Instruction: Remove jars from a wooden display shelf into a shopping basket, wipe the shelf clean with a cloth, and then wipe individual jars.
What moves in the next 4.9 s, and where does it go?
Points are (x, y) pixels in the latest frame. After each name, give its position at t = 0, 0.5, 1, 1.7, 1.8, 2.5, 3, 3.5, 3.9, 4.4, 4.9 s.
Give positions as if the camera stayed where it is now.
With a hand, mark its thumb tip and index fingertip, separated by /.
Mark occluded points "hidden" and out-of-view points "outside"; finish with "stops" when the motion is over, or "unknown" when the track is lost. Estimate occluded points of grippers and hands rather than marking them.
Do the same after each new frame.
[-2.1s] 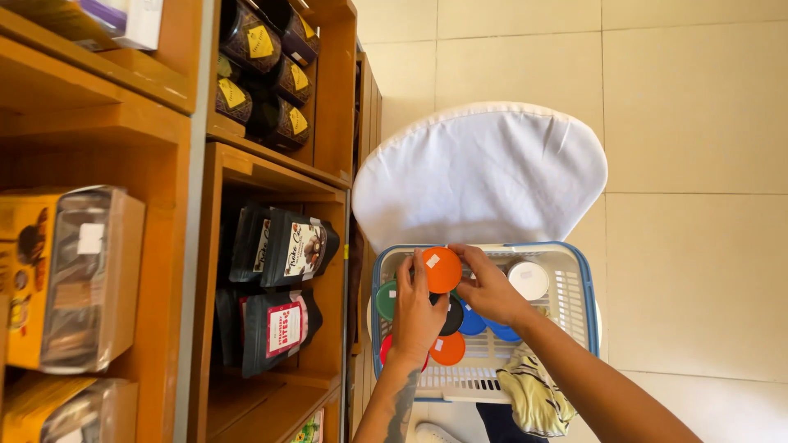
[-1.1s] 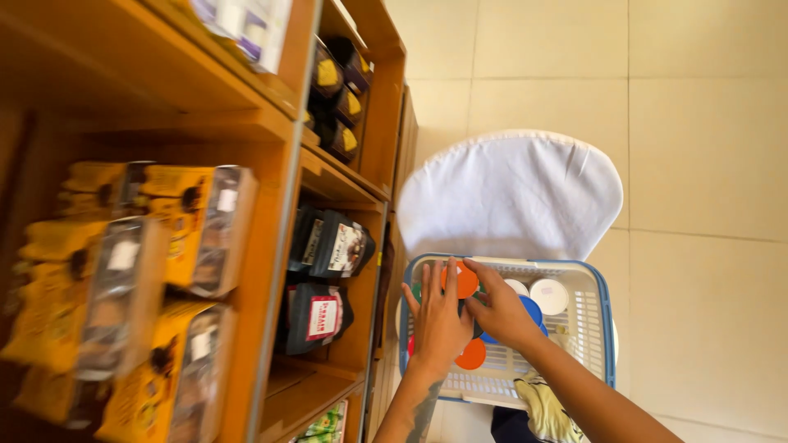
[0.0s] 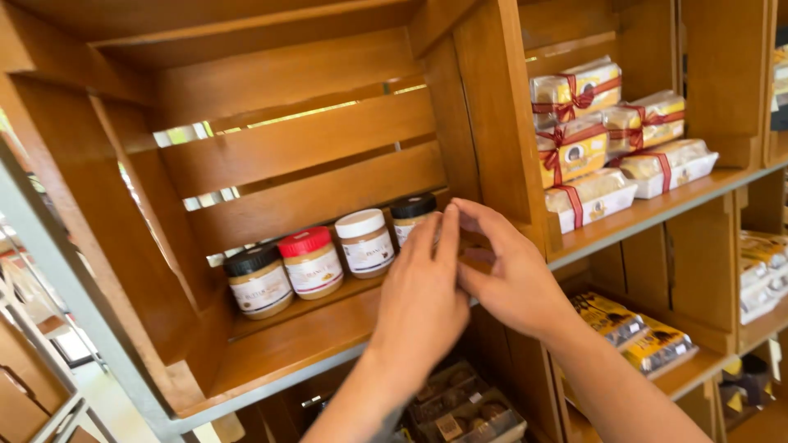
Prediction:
black-lidded jar: (415, 219) (398, 252) (384, 243) (499, 303) (551, 321) outside outside outside outside stops
left hand: (448, 283)/(450, 209) (379, 266)/(378, 224) (371, 266)/(375, 227) (504, 368)/(489, 278) (548, 389)/(538, 297) outside outside outside outside outside (438, 423)/(427, 370)
right hand: (453, 269)/(453, 206) (383, 251)/(394, 204) (379, 250)/(386, 191) (482, 357)/(528, 246) (533, 378)/(581, 269) outside outside outside outside outside (432, 437)/(440, 357)

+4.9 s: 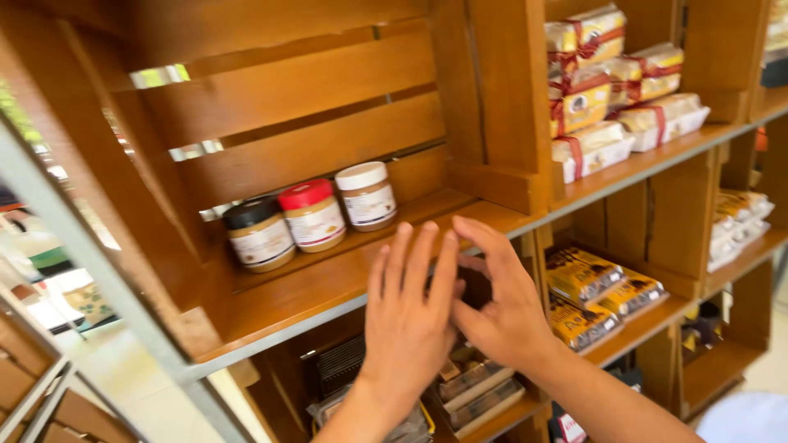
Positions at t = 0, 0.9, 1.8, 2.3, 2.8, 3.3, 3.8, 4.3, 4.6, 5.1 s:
white-lidded jar: (367, 197) (350, 209) (459, 189) (731, 329) outside outside outside outside outside outside
left hand: (455, 285)/(449, 235) (331, 228)/(328, 192) (453, 232)/(430, 138) (724, 379)/(707, 285) outside/(754, 428) outside outside outside outside outside/(734, 389)
right hand: (449, 296)/(460, 224) (333, 210)/(344, 160) (445, 218)/(483, 117) (703, 361)/(758, 289) outside/(762, 439) outside outside outside outside (722, 442)/(746, 384)

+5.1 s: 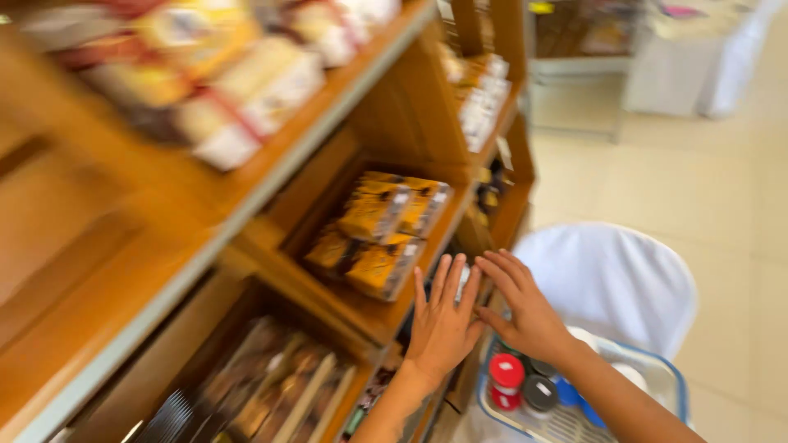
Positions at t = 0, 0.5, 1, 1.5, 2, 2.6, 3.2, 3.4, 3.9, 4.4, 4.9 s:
red-lidded jar: outside outside outside outside outside outside (485, 380) (531, 393) (561, 429) (566, 438) outside
left hand: (482, 318)/(476, 267) outside outside outside outside unknown
right hand: (480, 314)/(479, 262) outside outside outside outside unknown

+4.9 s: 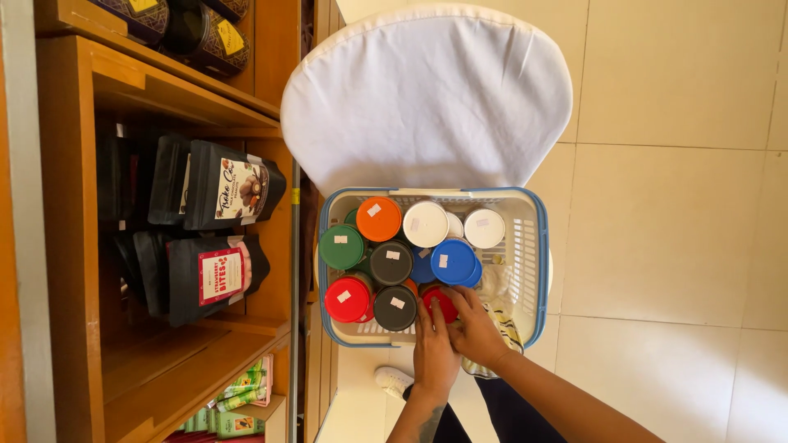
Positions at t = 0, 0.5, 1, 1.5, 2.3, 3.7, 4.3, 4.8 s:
left hand: (456, 340)/(435, 303) (461, 373)/(441, 328) unknown
right hand: (453, 328)/(442, 289) (453, 370)/(436, 319) unknown

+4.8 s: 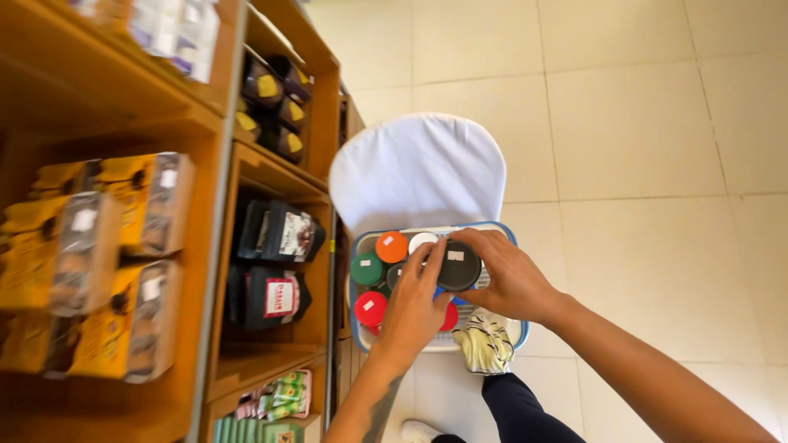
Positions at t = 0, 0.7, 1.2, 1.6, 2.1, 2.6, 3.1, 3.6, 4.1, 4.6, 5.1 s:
black-lidded jar: (454, 267) (474, 254) (476, 255) (476, 255) (476, 255) (476, 255) (476, 255) hidden hidden hidden hidden
cream cleaning cloth: (490, 316) (490, 316) (490, 316) (495, 312) (498, 295) (473, 335) outside hidden hidden hidden hidden
left hand: (449, 297)/(444, 238) (474, 258)/(470, 231) (495, 289)/(495, 268) (508, 324)/(501, 309) (503, 325)/(488, 310) (452, 340)/(450, 326) outside unknown
right hand: (460, 293)/(452, 234) (478, 254)/(473, 221) (503, 274)/(499, 265) (500, 293)/(499, 289) (514, 285)/(508, 270) (488, 310)/(484, 312) outside unknown

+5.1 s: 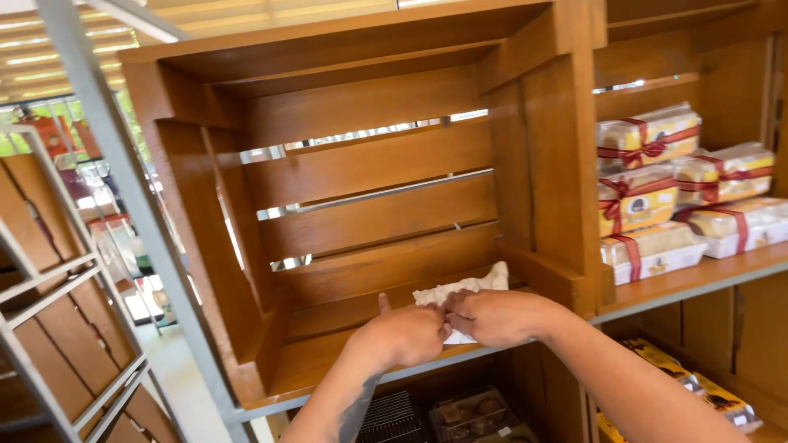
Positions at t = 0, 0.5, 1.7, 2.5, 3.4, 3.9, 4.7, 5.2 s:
cream cleaning cloth: (461, 299) (364, 319) (494, 292) (377, 325) (346, 345) (332, 380) (371, 370) (422, 315)
left hand: (445, 328)/(435, 337) (362, 366)/(350, 348) (466, 317)/(467, 320) (343, 364)/(337, 354) (298, 349)/(316, 307) (319, 306)/(330, 288) (366, 433)/(359, 410) (400, 342)/(398, 345)
right hand: (454, 320)/(457, 323) (373, 349)/(351, 332) (496, 320)/(496, 327) (365, 362)/(354, 348) (356, 301)/(346, 304) (315, 343)/(304, 340) (366, 433)/(360, 419) (415, 349)/(413, 332)

